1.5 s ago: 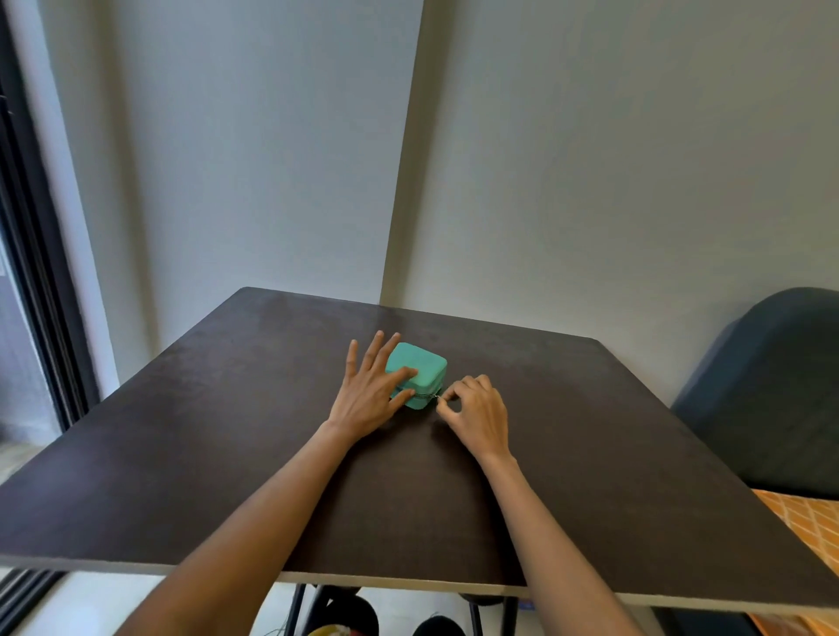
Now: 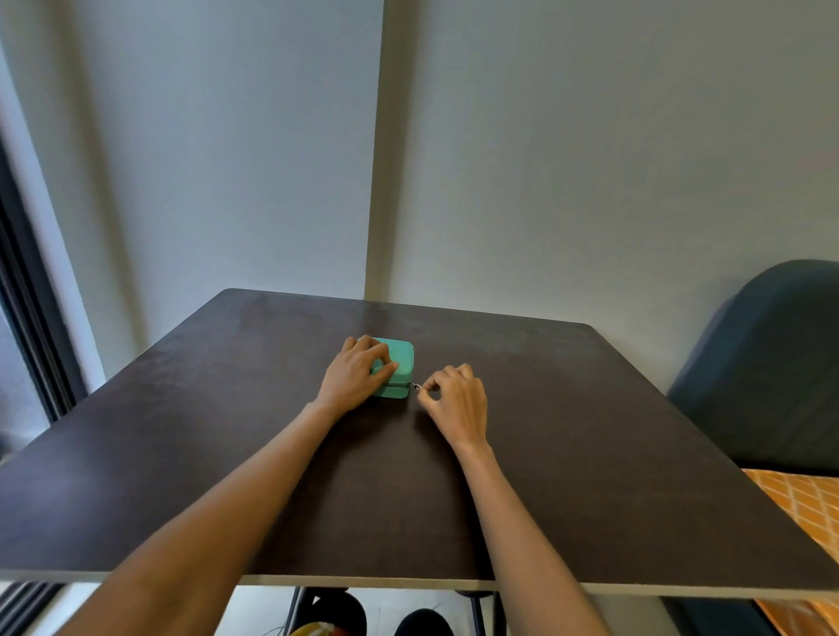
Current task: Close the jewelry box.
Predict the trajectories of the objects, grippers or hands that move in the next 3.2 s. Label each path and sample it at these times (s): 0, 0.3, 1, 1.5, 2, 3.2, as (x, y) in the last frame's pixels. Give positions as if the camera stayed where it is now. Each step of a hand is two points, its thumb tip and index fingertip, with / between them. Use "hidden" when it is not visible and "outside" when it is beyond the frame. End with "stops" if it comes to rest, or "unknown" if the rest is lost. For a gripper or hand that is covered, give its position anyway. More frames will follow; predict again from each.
teal jewelry box: (389, 367) (389, 367) (380, 367) (387, 373) (383, 350) (361, 301)
left hand: (393, 363)/(383, 363) (390, 362)/(383, 364) (357, 335)/(364, 346) (369, 369)/(356, 355) (368, 368)/(355, 329) (357, 313)/(346, 295)
right hand: (425, 387)/(429, 393) (426, 379)/(427, 384) (410, 374)/(410, 377) (425, 366)/(430, 365) (398, 361)/(400, 335) (384, 323)/(381, 303)

